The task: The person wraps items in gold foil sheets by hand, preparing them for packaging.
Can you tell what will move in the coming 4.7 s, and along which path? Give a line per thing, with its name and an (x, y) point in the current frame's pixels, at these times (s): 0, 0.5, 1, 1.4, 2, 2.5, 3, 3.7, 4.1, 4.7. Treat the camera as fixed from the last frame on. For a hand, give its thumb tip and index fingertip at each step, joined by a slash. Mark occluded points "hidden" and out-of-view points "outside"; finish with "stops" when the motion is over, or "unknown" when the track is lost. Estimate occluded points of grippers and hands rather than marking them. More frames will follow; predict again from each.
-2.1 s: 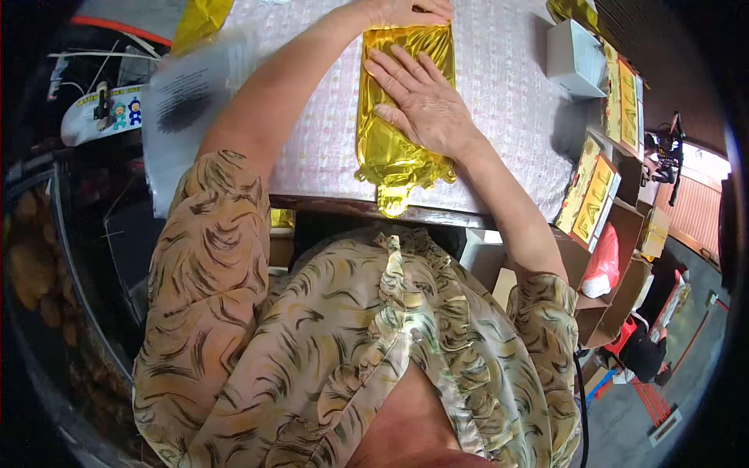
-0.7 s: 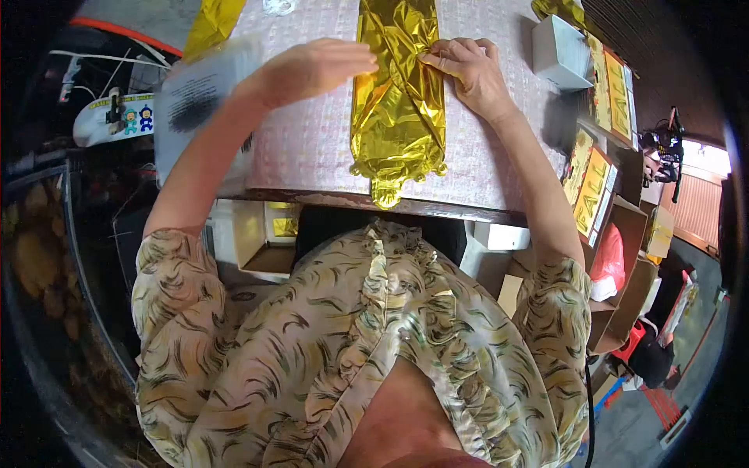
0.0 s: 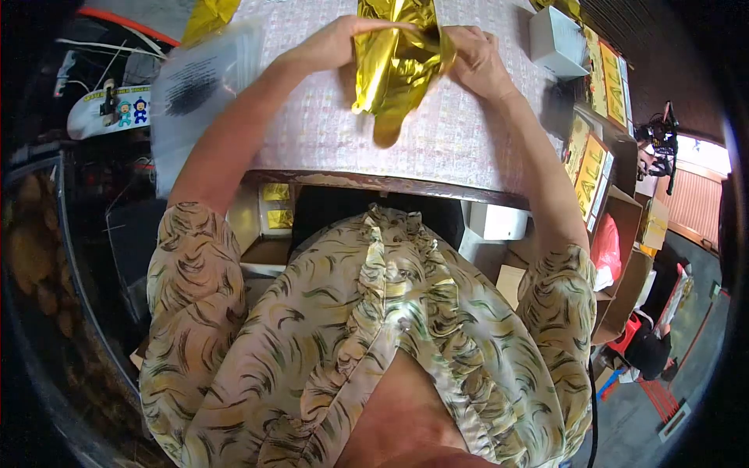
gold foil balloon sheet: (400, 56) (401, 18) (396, 19) (394, 17) (396, 14) stops
left hand: (382, 53)/(411, 30) (373, 23)/(388, 18) (358, 45)/(353, 43) (364, 36)/(350, 39) (362, 39)/(350, 41) (363, 41)/(357, 41) (364, 43)/(355, 45) (364, 44)/(356, 44) (364, 43)/(357, 42) (368, 37)/(360, 26)
right hand: (454, 54)/(426, 35) (434, 44)/(429, 38) (429, 44)/(429, 38) (432, 45)/(433, 42) (435, 41)/(440, 45) (431, 33)/(441, 44) (429, 11)/(432, 20) outside/(445, 6) outside/(436, 3) outside/(435, 2)

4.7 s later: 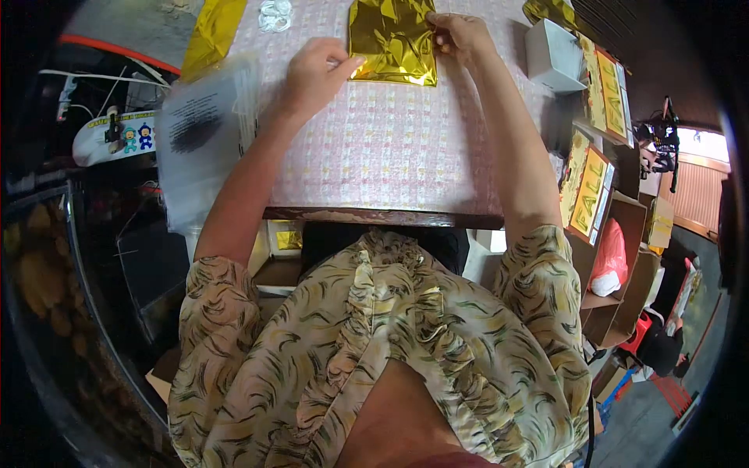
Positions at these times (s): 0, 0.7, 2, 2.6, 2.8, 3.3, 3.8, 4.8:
left hand: (362, 68)/(354, 56) (441, 88)/(416, 25) (353, 59)/(342, 52) (365, 51)/(351, 50) (366, 11)/(350, 12) outside outside (374, 7)/outside
right hand: (427, 16)/(427, 23) (426, 14)/(427, 24) (437, 47)/(448, 48) (377, 46)/(412, 18) stops

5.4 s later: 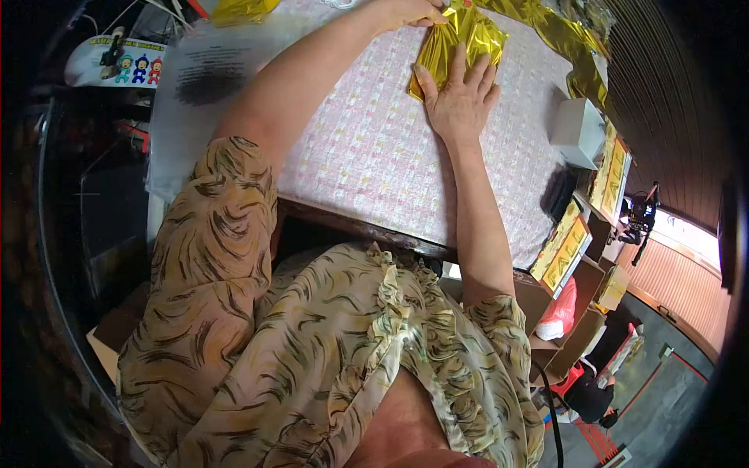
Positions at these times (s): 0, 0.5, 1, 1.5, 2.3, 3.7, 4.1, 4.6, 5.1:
left hand: (445, 22)/(457, 13) (454, 35)/(449, 2) (420, 87)/(414, 42) (455, 23)/(441, 24) (441, 26)/(429, 11) (427, 89)/(440, 51) (470, 114)/(493, 83) unknown

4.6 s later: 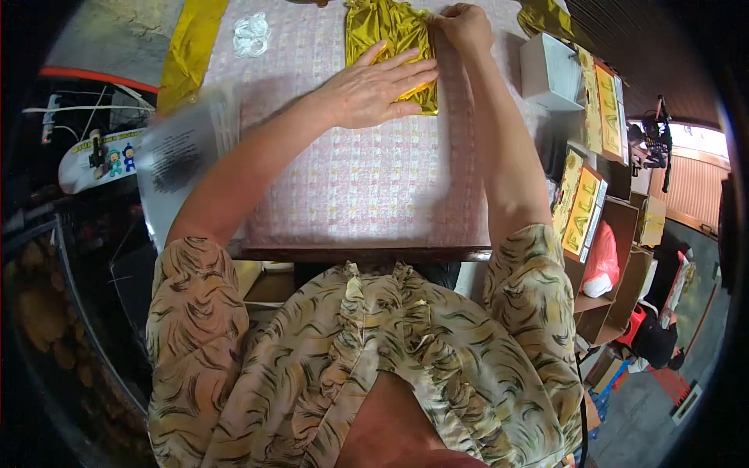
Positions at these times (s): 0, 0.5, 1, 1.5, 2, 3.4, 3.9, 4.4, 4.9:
gold foil balloon sheet: (391, 56) (391, 51) (386, 24) (390, 143) (393, 134) (391, 133) (391, 129) (395, 112) (394, 114)
right hand: (431, 7)/(445, 19) (411, 20)/(432, 27) outside (435, 200)/(430, 189) (443, 163)/(440, 136) (425, 144)/(427, 105) (425, 141)/(428, 104) (430, 121)/(432, 86) (427, 123)/(421, 92)

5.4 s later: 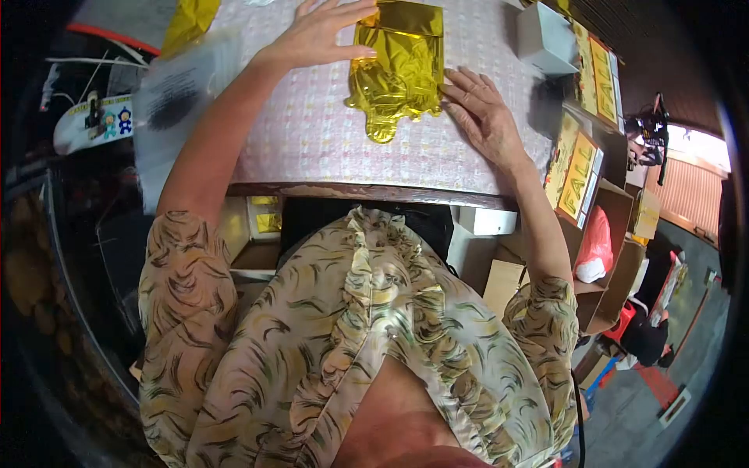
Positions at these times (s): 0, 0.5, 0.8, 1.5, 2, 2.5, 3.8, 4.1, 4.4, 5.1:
gold foil balloon sheet: (397, 64) (399, 65) (399, 63) (393, 68) (396, 59) (395, 48) (393, 36) (396, 37) (394, 37) (390, 32)
left hand: (363, 53)/(369, 8) (359, 33)/(360, 5) (353, 75)/(339, 75) (334, 69)/(357, 54) (347, 73)/(387, 62) (348, 71)/(382, 58) (360, 54)/(346, 54) (361, 50)/(343, 55) (360, 50)/(341, 57) (361, 49)/(344, 50)
right hand: (459, 104)/(446, 81) (453, 75)/(434, 61) (453, 77)/(436, 63) (444, 83)/(429, 66) (452, 79)/(434, 63) (440, 79)/(434, 68) (438, 68)/(440, 69) (431, 69)/(438, 71) (429, 68)/(437, 70) (366, 77)/(389, 25)

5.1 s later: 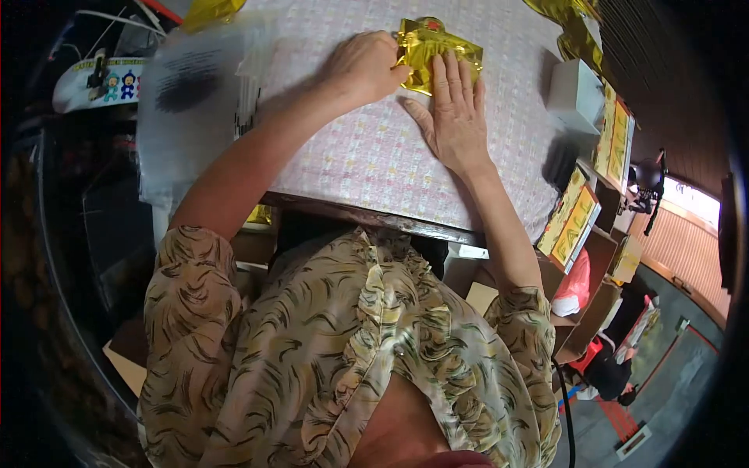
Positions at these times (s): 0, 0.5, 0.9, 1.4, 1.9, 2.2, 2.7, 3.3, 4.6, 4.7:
gold foil balloon sheet: (439, 60) (429, 57) (438, 61) (441, 64) (438, 65) (443, 68) (452, 74) (439, 98) (437, 87) (436, 83)
left hand: (404, 69)/(385, 65) (392, 73)/(379, 74) (400, 74)/(401, 57) (420, 77)/(432, 44) (421, 79)/(430, 44) (421, 79)/(433, 44) (430, 103)/(439, 27) (416, 157)/(438, 133) (458, 160)/(447, 120) (450, 147)/(438, 118)
right hand: (406, 102)/(442, 54) (404, 101)/(435, 56) (408, 99)/(443, 57) (409, 99)/(447, 59) (461, 72)/(482, 47) (510, 64)/(497, 47) (458, 114)/(460, 84) (467, 134)/(460, 105) (465, 123)/(465, 106) (465, 123)/(464, 104)

